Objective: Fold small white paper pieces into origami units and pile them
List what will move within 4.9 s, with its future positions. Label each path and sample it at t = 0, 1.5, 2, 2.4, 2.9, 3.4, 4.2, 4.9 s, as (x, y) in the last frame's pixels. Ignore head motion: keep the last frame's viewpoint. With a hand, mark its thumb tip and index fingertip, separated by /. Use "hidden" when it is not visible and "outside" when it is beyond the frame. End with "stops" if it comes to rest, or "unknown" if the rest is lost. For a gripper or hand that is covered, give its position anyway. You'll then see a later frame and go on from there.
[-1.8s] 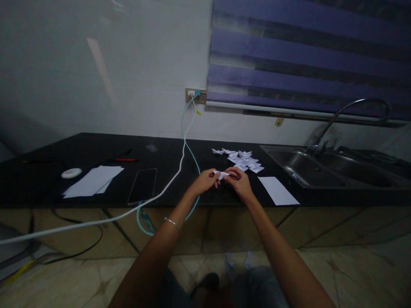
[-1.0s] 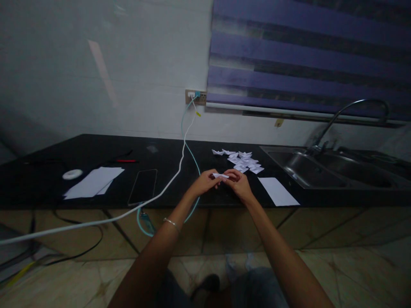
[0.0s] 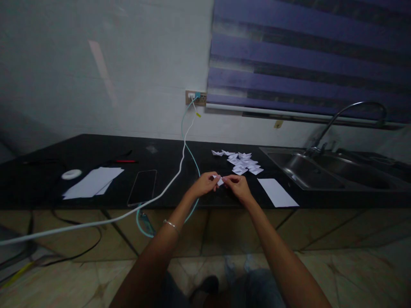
left hand: (223, 178)/(220, 184) (222, 178)/(220, 188) (219, 175)/(220, 186) (222, 177)/(220, 187) (221, 177)/(219, 187) (219, 179)/(222, 174) stops

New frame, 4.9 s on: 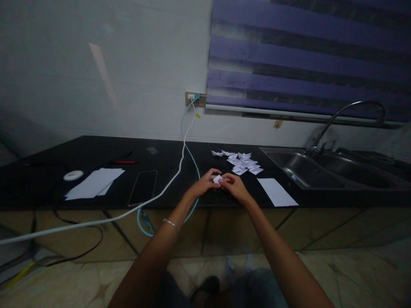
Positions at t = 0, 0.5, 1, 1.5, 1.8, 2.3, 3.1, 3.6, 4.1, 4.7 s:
left hand: (222, 185)/(221, 174) (221, 177)/(222, 187) (221, 178)/(221, 188) (223, 179)/(222, 189) (222, 178)/(219, 184) (217, 173)/(217, 177) (222, 179)/(216, 177) (223, 179)/(216, 180) (222, 178)/(217, 173) (223, 181)/(218, 188)
right hand: (220, 181)/(220, 181) (222, 180)/(221, 181) (221, 178)/(220, 184) (222, 178)/(220, 182) (221, 180)/(220, 185) (224, 176)/(223, 180) (228, 173)/(228, 177) (227, 175)/(227, 175) (224, 179)/(229, 175) (225, 180)/(230, 178)

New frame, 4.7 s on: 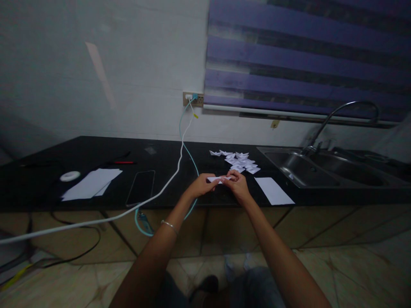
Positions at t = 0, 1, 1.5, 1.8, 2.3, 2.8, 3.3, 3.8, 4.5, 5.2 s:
small white origami paper boat: (218, 179) (218, 178) (221, 176) (219, 176) (219, 178) (219, 180) (217, 181) (216, 180) (210, 176) (212, 155)
left hand: (221, 180)/(216, 188) (212, 169)/(210, 183) (216, 174)/(218, 182) (217, 175)/(218, 183) (219, 177)/(221, 179) (218, 177)/(218, 185) (217, 176)/(216, 186) (216, 175)/(217, 184) stops
right hand: (222, 179)/(228, 177) (221, 180)/(224, 177) (222, 178)/(223, 172) (224, 177)/(223, 174) (224, 178)/(223, 176) (222, 183)/(217, 178) (219, 184)/(216, 181) (219, 181)/(216, 181) (220, 180)/(215, 180) (217, 156)/(216, 156)

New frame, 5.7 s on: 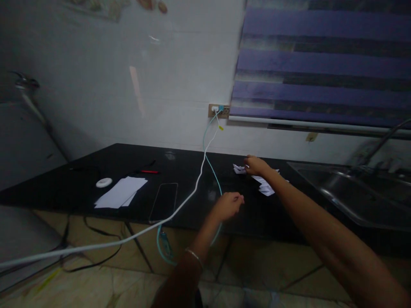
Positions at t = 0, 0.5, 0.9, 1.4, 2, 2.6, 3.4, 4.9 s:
white rectangular paper sheet: (318, 222) (312, 216) (309, 213) (251, 200) (246, 198) (247, 196) (247, 212) (243, 204)
right hand: (247, 168)/(246, 166) (299, 219)/(306, 220) (317, 225)/(311, 217) (256, 197)/(253, 189) (249, 196)/(248, 190) (251, 197)/(251, 192) (249, 197)/(252, 184) (246, 195)/(246, 202)

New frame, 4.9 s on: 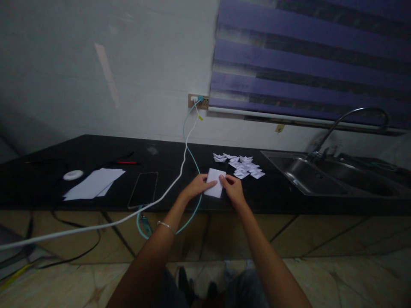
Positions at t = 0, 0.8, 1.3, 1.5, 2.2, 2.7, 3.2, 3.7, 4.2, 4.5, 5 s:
left hand: (219, 183)/(218, 182) (218, 183)/(217, 185) (218, 184)/(217, 186) (218, 183)/(217, 185) (214, 174)/(212, 183) (214, 174)/(209, 181) (212, 173)/(210, 181) (214, 175)/(213, 181) (215, 176)/(208, 191) (215, 177)/(208, 188) (217, 182)/(209, 191)

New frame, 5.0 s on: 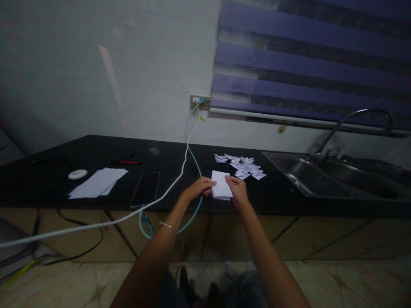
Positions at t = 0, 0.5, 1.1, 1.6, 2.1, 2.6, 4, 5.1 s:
left hand: (218, 183)/(210, 192) (217, 185)/(208, 191) (216, 187)/(208, 192) (218, 184)/(209, 191) (219, 182)/(211, 191) (215, 181)/(216, 174) (219, 181)/(217, 186) (215, 176)/(214, 186)
right hand: (226, 177)/(226, 184) (227, 176)/(226, 183) (228, 176)/(226, 180) (232, 174)/(229, 177) (226, 177)/(224, 182) (223, 181)/(222, 178) (220, 181)/(219, 186) (219, 184)/(218, 181)

